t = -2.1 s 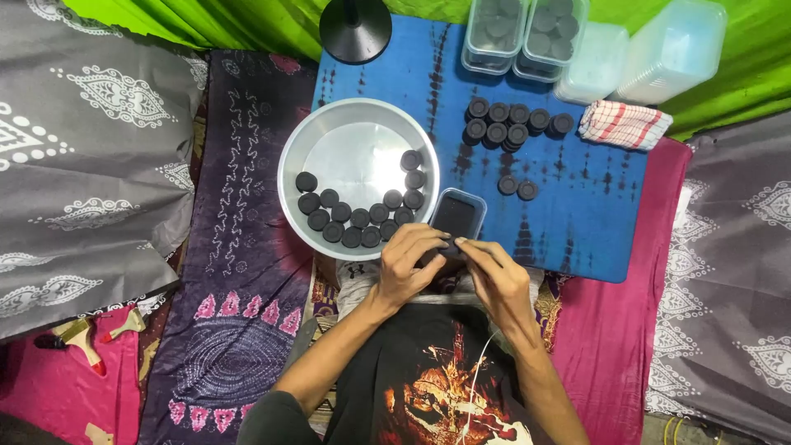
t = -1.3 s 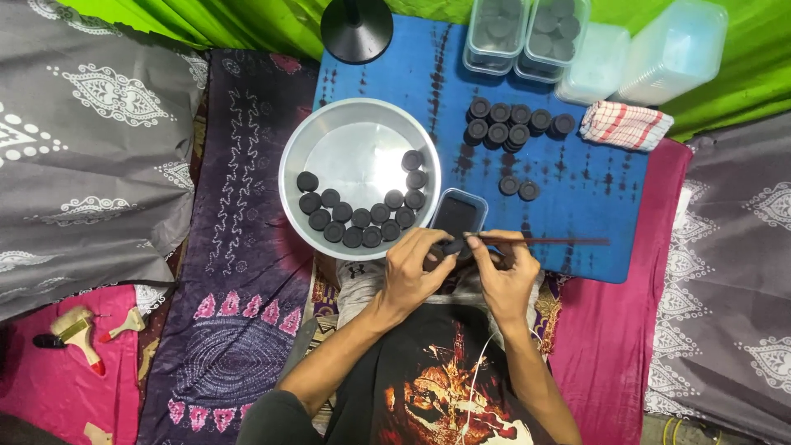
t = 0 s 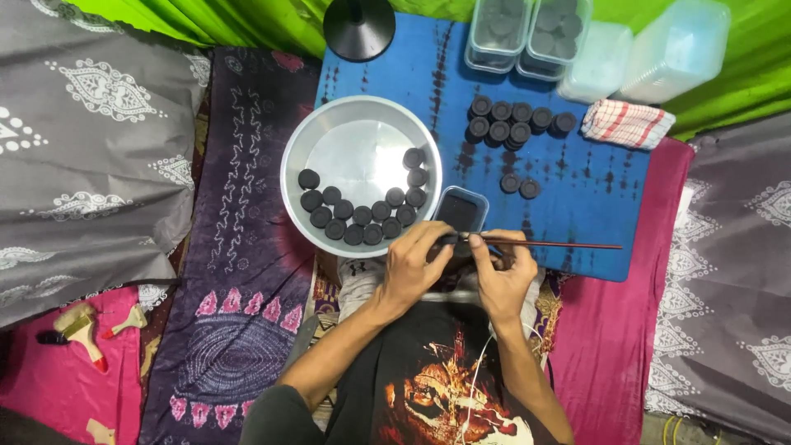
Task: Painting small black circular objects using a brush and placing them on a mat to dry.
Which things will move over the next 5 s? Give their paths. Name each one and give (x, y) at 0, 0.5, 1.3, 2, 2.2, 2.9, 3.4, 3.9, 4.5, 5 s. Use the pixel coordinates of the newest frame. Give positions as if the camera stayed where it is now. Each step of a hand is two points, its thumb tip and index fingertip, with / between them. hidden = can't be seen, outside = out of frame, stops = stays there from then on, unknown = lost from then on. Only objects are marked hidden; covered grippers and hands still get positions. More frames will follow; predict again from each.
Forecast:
thin red-handled paintbrush: (539, 242) (529, 234) (541, 238) (539, 242) (558, 260) (551, 250) (557, 256) (532, 234) (548, 248) (535, 236)
small black disc: (450, 240) (452, 244) (455, 246) (462, 252) (456, 246) (458, 247) (457, 250) (456, 247) (449, 243) (458, 246)
left hand: (451, 242)/(453, 229) (455, 245)/(455, 233) (455, 246)/(455, 239) (460, 251)/(465, 244) (453, 245)/(458, 236) (454, 247)/(460, 239) (452, 249)/(456, 241) (460, 248)/(459, 239) (451, 245)/(451, 232) (456, 248)/(458, 235)
right hand: (472, 237)/(483, 237) (471, 232)/(480, 233) (478, 234)/(488, 238) (476, 235)/(486, 237) (479, 246)/(493, 250) (483, 244)/(494, 246) (480, 243)/(489, 246) (470, 230)/(479, 232) (479, 243)/(489, 246) (474, 232)/(483, 233)

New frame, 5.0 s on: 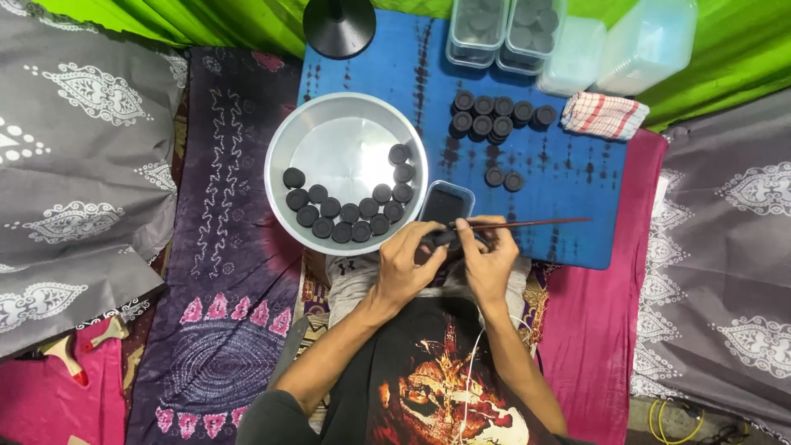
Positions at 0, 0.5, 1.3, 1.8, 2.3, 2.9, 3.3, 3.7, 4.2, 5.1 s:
thin red-handled paintbrush: (519, 224) (526, 226) (533, 237) (550, 253) (526, 229) (548, 251) (549, 245) (546, 248) (522, 226) (528, 218)
left hand: (442, 240)/(443, 228) (440, 239)/(446, 232) (439, 239)/(441, 226) (439, 238)/(441, 227) (449, 246)/(452, 237) (440, 239)/(441, 230) (441, 241)/(441, 229) (442, 236)/(448, 226) (447, 242)/(444, 233) (437, 224)/(444, 219)
right hand: (459, 224)/(468, 224) (461, 225)/(471, 227) (457, 227)/(468, 230) (463, 236)/(476, 240) (463, 226)/(473, 227) (468, 233)/(482, 237) (466, 232)/(480, 237) (459, 231)/(473, 233) (458, 225)/(468, 226) (463, 220)/(475, 221)

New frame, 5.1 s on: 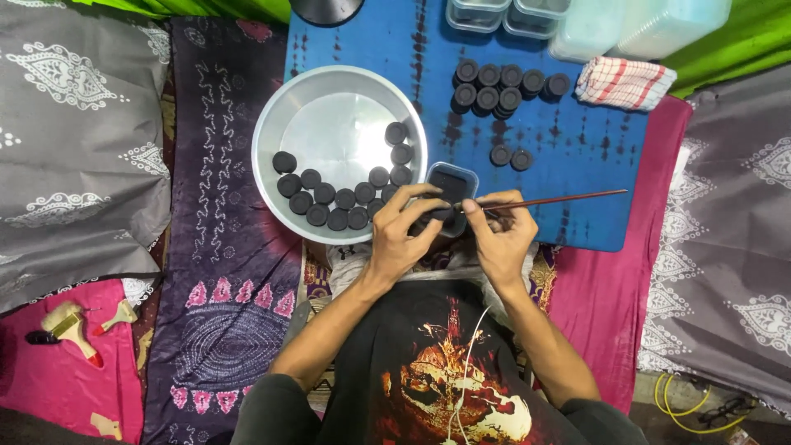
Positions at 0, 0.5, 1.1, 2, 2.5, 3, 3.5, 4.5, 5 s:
thin red-handled paintbrush: (539, 201) (548, 216) (534, 207) (551, 215) (543, 201) (547, 209) (548, 217) (537, 199) (545, 226)
right hand: (468, 203)/(481, 204) (456, 204)/(473, 211) (464, 204)/(476, 207) (461, 209)/(479, 212) (463, 195)/(478, 198) (465, 201)/(480, 205) (452, 214)/(472, 215) (459, 199)/(474, 202) (448, 213)/(469, 221)

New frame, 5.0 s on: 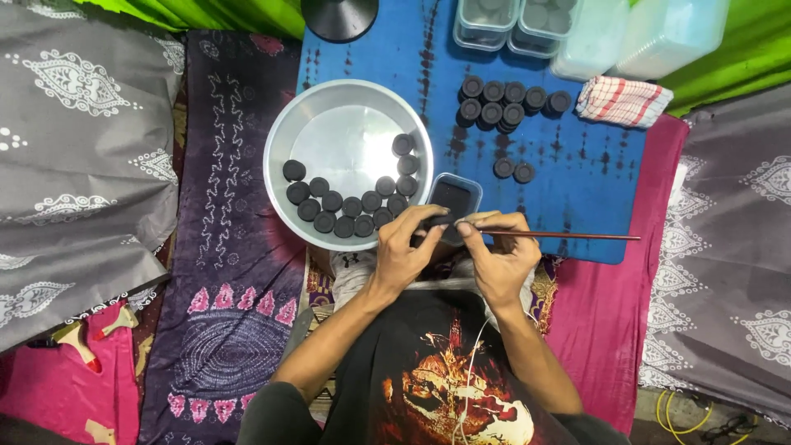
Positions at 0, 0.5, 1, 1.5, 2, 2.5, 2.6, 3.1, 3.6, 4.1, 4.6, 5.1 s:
thin red-handled paintbrush: (549, 234) (532, 206) (534, 215) (545, 232) (530, 213) (533, 217) (541, 229) (538, 223) (534, 216) (548, 228) (543, 234) (531, 219)
right hand: (453, 220)/(474, 228) (458, 203)/(472, 207) (460, 208)/(477, 213) (459, 217)/(479, 225) (457, 206)/(471, 210) (460, 209)/(475, 214) (455, 218)/(471, 225) (454, 212)/(468, 216) (462, 208)/(476, 214) (463, 215)/(480, 221) (460, 213)/(476, 221) (460, 208)/(475, 209)

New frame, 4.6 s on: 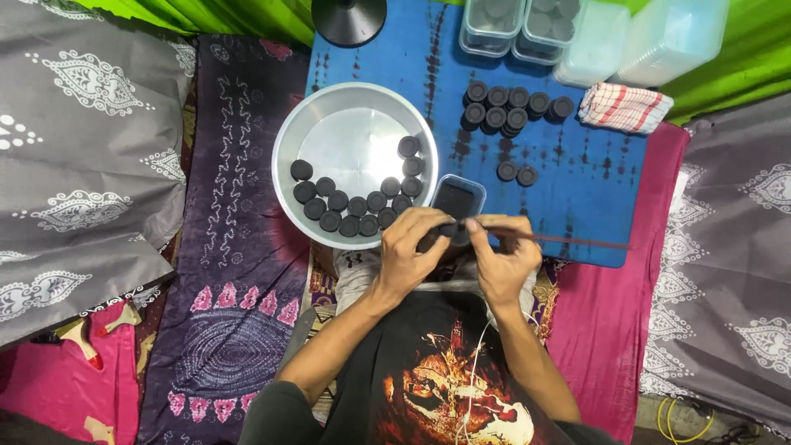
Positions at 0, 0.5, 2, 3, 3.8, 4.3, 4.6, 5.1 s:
thin red-handled paintbrush: (546, 239) (535, 224) (536, 238) (535, 225) (516, 224) (514, 219) (518, 215) (524, 219)
left hand: (447, 227)/(451, 220) (451, 229)/(456, 224) (457, 221)/(457, 210) (437, 226)/(446, 212) (440, 236)/(436, 212) stops
right hand: (466, 216)/(480, 224) (465, 211)/(479, 213) (463, 221)/(468, 217) (489, 212)/(475, 209) (468, 220)/(467, 216) (459, 222)/(461, 221) (466, 215)/(466, 218) (474, 216)/(474, 220)

